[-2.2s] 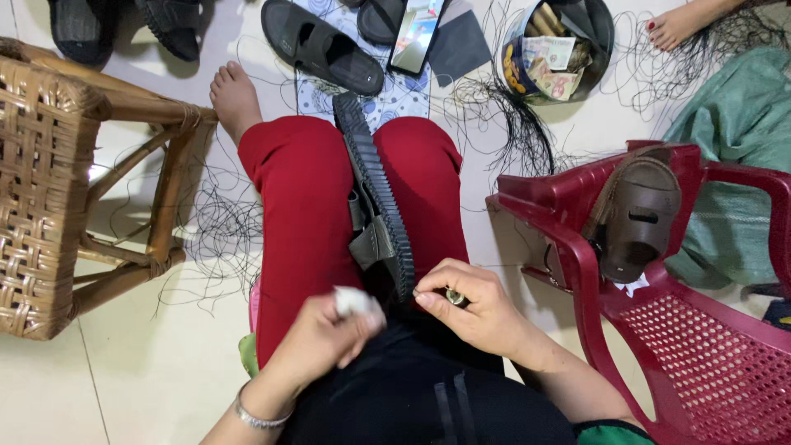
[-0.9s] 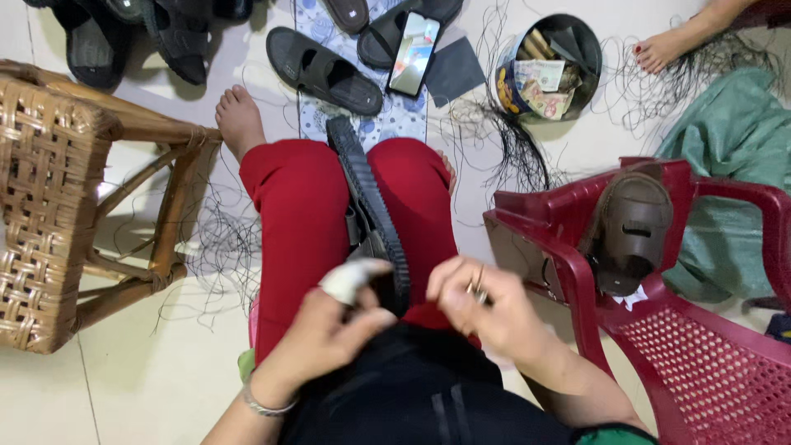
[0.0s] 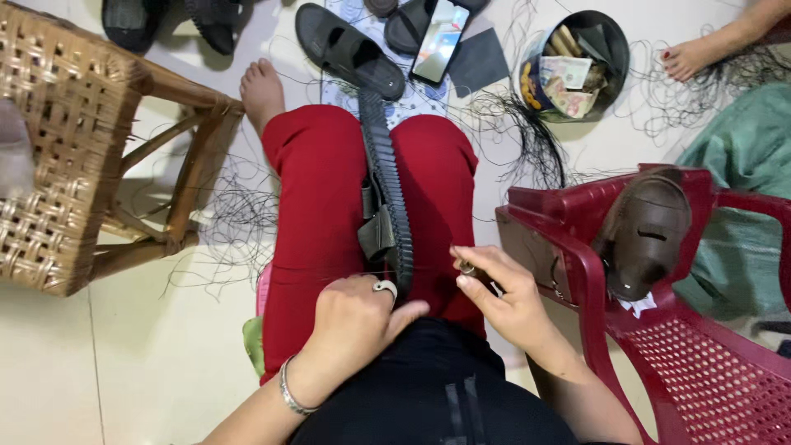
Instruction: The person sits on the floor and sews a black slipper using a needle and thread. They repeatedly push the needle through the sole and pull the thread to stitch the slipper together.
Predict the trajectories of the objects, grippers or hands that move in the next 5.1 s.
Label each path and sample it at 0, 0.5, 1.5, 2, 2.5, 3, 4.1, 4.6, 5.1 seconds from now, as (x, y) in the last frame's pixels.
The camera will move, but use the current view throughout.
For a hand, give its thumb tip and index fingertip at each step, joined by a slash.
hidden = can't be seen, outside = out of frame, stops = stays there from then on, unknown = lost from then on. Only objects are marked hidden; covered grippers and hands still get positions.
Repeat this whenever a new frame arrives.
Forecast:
black slipper with ribbed sole: (384, 198) (376, 205) (375, 207) (377, 205) (383, 204) (375, 198) (363, 215) stops
wooden-handled sewing awl: (477, 276) (428, 291) (446, 294) (410, 288) (409, 281) (395, 274) (391, 297) (385, 290) (392, 291)
left hand: (426, 308)/(375, 312) (378, 310)/(334, 331) (379, 316)/(337, 329) (373, 319)/(330, 328) (388, 311)/(357, 320) (390, 309)/(360, 316) (318, 293)/(331, 267) (303, 380)/(304, 367) (354, 325)/(358, 292)
right hand: (460, 278)/(455, 248) (421, 301)/(403, 278) (444, 307)/(414, 278) (415, 303)/(376, 279) (411, 295)/(378, 278) (381, 282)/(382, 272) (375, 307)/(370, 277) (383, 300)/(374, 274) (381, 308)/(373, 275)

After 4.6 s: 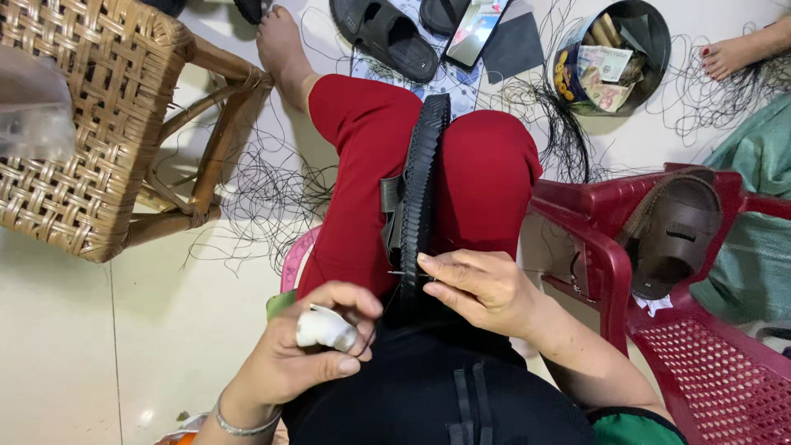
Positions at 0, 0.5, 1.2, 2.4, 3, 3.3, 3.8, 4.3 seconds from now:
black slipper with ribbed sole: (418, 204) (418, 204) (410, 193) (419, 201) (438, 178) (448, 192) (284, 186) (314, 206)
wooden-handled sewing awl: (433, 276) (440, 277) (495, 277) (736, 340) (551, 293) (636, 327) hidden hidden
black sewing thread: hidden hidden (435, 258) (442, 285) (512, 261) (527, 309) hidden hidden
left hand: (360, 361)/(359, 348) (403, 309)/(408, 277) (418, 288)/(406, 240) (431, 307)/(386, 231) (428, 284)/(431, 273) (432, 296)/(435, 279) (237, 249)/(259, 239) unknown
right hand: (428, 286)/(424, 259) (426, 294)/(423, 260) (484, 297)/(452, 268) outside/(786, 297) (554, 286)/(527, 323) (626, 311)/(601, 309) (645, 304)/(643, 299) (627, 295)/(626, 289)

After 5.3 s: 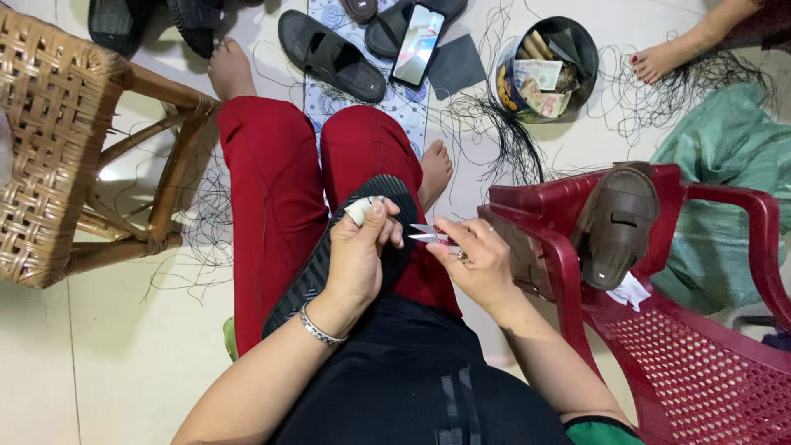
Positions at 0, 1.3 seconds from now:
black slipper with ribbed sole: (334, 257) (348, 267)
small thread snips: (435, 236) (386, 276)
left hand: (380, 199)/(397, 208) (269, 293)/(260, 299)
right hand: (431, 241)/(438, 221) (381, 287)/(383, 261)

